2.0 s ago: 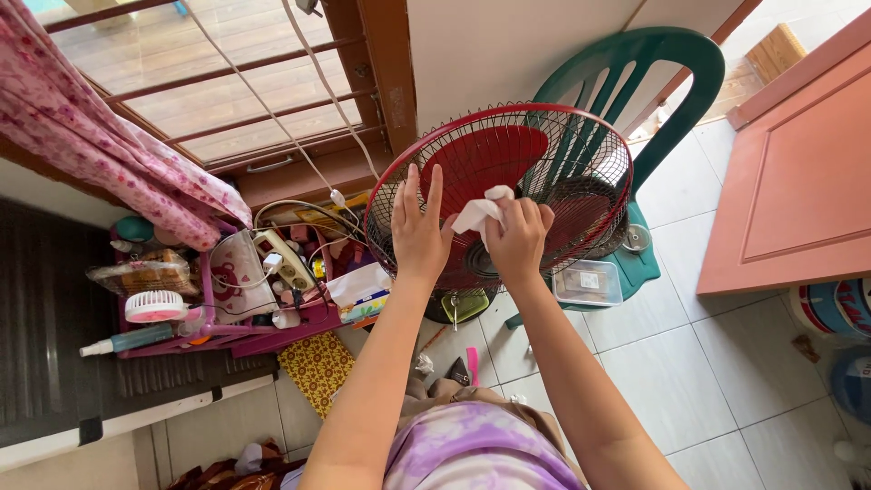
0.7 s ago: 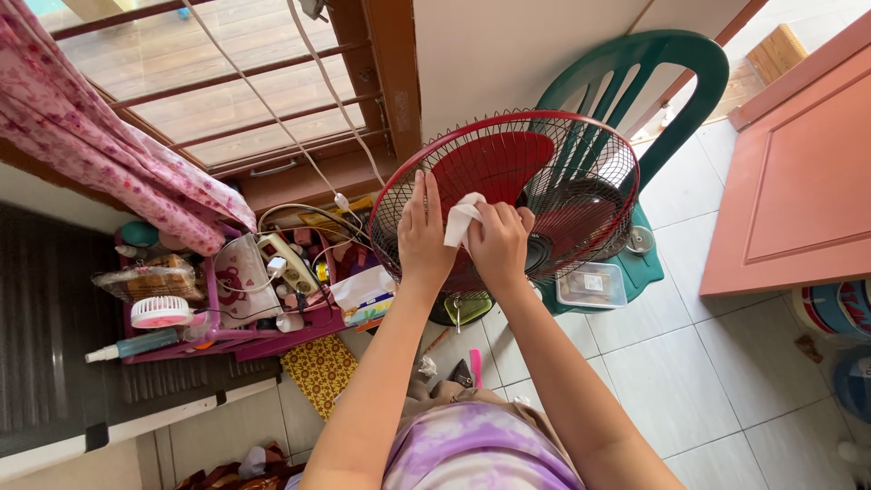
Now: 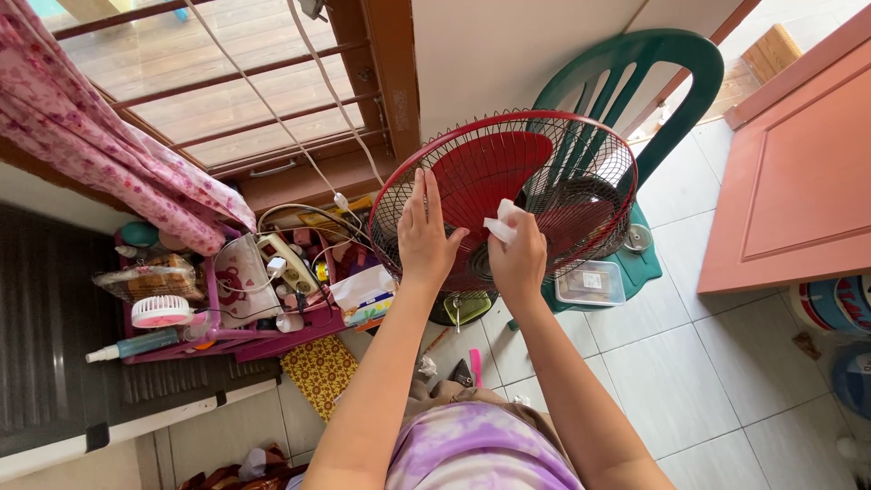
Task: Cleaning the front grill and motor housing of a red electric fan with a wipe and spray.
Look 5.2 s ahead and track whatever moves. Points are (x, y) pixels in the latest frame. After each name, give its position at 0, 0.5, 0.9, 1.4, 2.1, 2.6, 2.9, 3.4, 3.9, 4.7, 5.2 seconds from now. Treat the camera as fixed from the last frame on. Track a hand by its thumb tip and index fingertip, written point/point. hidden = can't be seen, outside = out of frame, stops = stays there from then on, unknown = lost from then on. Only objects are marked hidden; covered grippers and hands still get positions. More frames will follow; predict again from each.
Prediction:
white wipe: (502, 222) (475, 217) (493, 225) (481, 213) (471, 213) (467, 204) (484, 228) (455, 209) (458, 219) (457, 204) (470, 220)
left hand: (466, 232)/(427, 173) (463, 234)/(428, 176) (470, 233)/(430, 177) (465, 233)/(429, 178) (465, 231)/(433, 180) (465, 221)/(434, 180) (464, 228)/(429, 172) (453, 219)/(435, 175) (450, 219)/(430, 178) (454, 228)/(433, 178) (455, 232)/(434, 180)
right hand: (492, 233)/(511, 225) (473, 223)/(482, 211) (486, 219)/(490, 207) (476, 223)/(490, 208) (468, 216)/(473, 207) (470, 209)/(474, 205) (485, 229)/(491, 229) (465, 220)/(466, 206) (461, 232)/(458, 212) (461, 205)/(462, 203) (474, 219)/(486, 226)

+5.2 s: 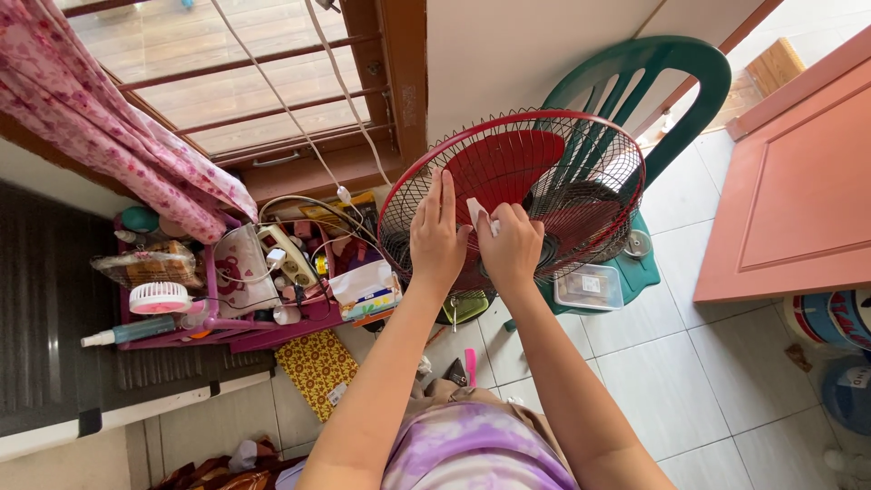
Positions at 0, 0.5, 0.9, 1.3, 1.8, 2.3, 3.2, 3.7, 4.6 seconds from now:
white wipe: (479, 215) (465, 204) (467, 206) (489, 235) (491, 238) (499, 232) (515, 227) (562, 157) (555, 168)
left hand: (463, 227)/(446, 173) (457, 217)/(445, 176) (460, 217)/(445, 175) (468, 229)/(448, 174) (469, 229)/(451, 174) (468, 226)/(445, 172) (490, 239)/(454, 186) (524, 204)/(494, 143) (529, 197)/(515, 128)
right hand: (484, 214)/(494, 222) (465, 214)/(467, 208) (468, 220)/(468, 212) (488, 242)/(490, 239) (489, 246)/(493, 246) (503, 237)/(508, 231) (529, 240)/(530, 223) (569, 179)/(575, 155) (563, 158)/(565, 162)

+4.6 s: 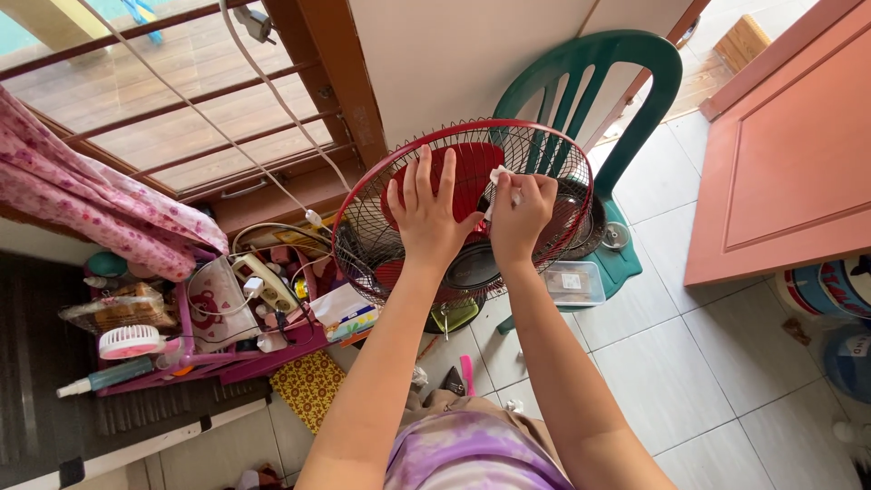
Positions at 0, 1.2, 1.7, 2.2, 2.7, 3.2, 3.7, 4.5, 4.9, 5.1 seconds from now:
white wipe: (498, 185) (489, 225) (480, 260) (484, 165) (478, 186) (474, 225) (470, 252) (534, 194) (522, 222) (524, 219)
left hand: (478, 216)/(449, 152) (481, 217)/(453, 154) (479, 227)/(445, 155) (473, 220)/(442, 163) (471, 221)/(440, 162) (469, 223)/(440, 158) (467, 236)/(440, 164) (478, 233)/(451, 175) (517, 208)/(523, 155) (514, 199)/(530, 149)
right hand: (504, 175)/(508, 178) (492, 223)/(499, 228) (487, 256)/(494, 252) (494, 174)/(495, 150) (495, 202)/(484, 177) (486, 252)/(476, 227) (486, 275)/(475, 257) (534, 210)/(537, 196) (520, 233)/(522, 222) (529, 227)/(532, 219)

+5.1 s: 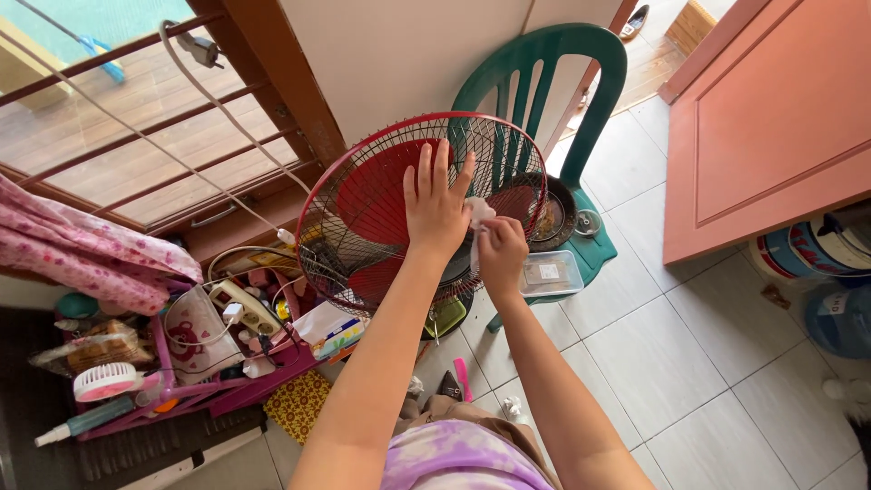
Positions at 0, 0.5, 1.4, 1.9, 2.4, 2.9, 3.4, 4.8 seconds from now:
white wipe: (479, 220) (492, 187) (492, 190) (477, 221) (501, 199) (490, 198) (471, 237) (492, 211)
right hand: (485, 228)/(486, 220) (497, 179)/(500, 174) (492, 184)/(497, 189) (471, 230)/(476, 231) (510, 182)/(508, 184) (504, 179)/(507, 185) (478, 224)/(482, 229) (509, 194)/(508, 202)

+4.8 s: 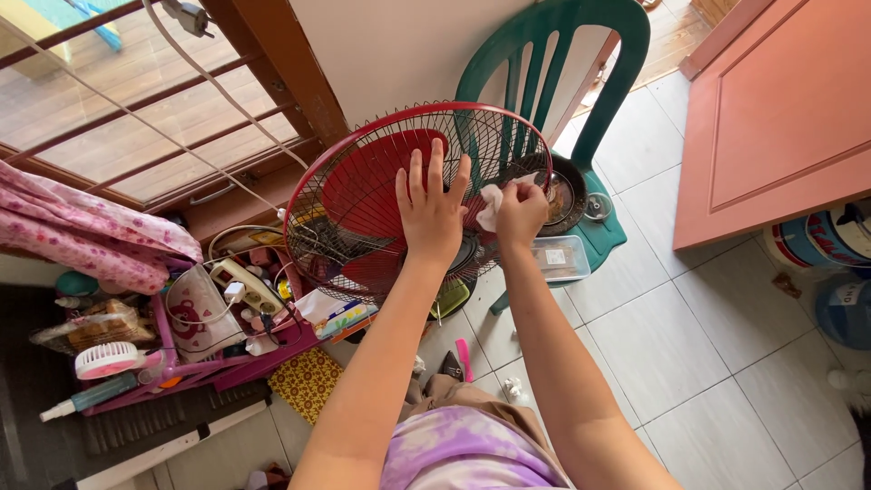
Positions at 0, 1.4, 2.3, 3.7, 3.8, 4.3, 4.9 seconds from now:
white wipe: (495, 200) (469, 245) (469, 249) (469, 264) (470, 264) (465, 255) (465, 257)
right hand: (513, 182)/(512, 190) (477, 223)/(480, 225) (483, 223)/(486, 224) (486, 240)/(493, 242) (489, 240)/(495, 243) (476, 227)/(481, 232) (480, 236)/(485, 239)

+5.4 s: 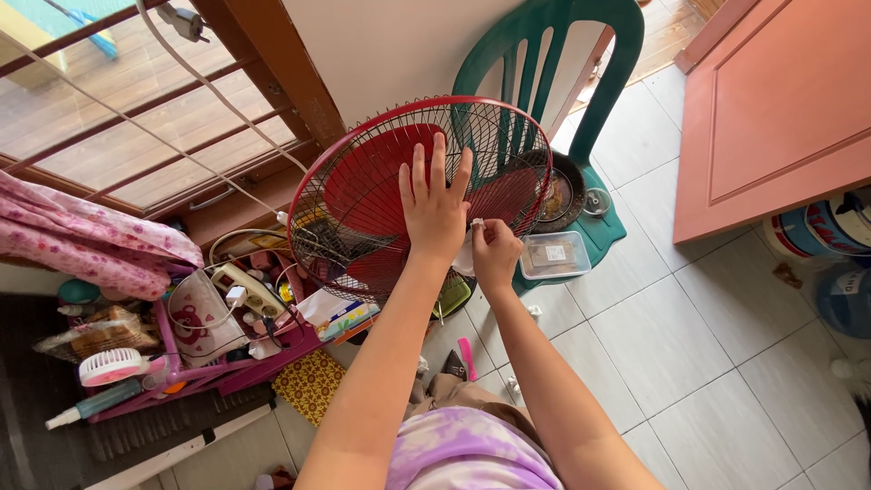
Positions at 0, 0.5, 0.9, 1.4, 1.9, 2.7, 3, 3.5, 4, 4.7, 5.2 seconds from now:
white wipe: (467, 248) (473, 255) (502, 246) (520, 204) (501, 218) (471, 246) (466, 248) (475, 254) (493, 254) (472, 245) (516, 214)
right hand: (476, 223)/(482, 227) (492, 227)/(493, 234) (520, 214)/(519, 221) (536, 171)/(534, 179) (516, 187)/(515, 196) (485, 217)/(485, 228) (480, 225)/(480, 234) (488, 240)/(487, 250) (508, 235)/(514, 235) (473, 236)/(487, 217) (530, 199)/(535, 194)

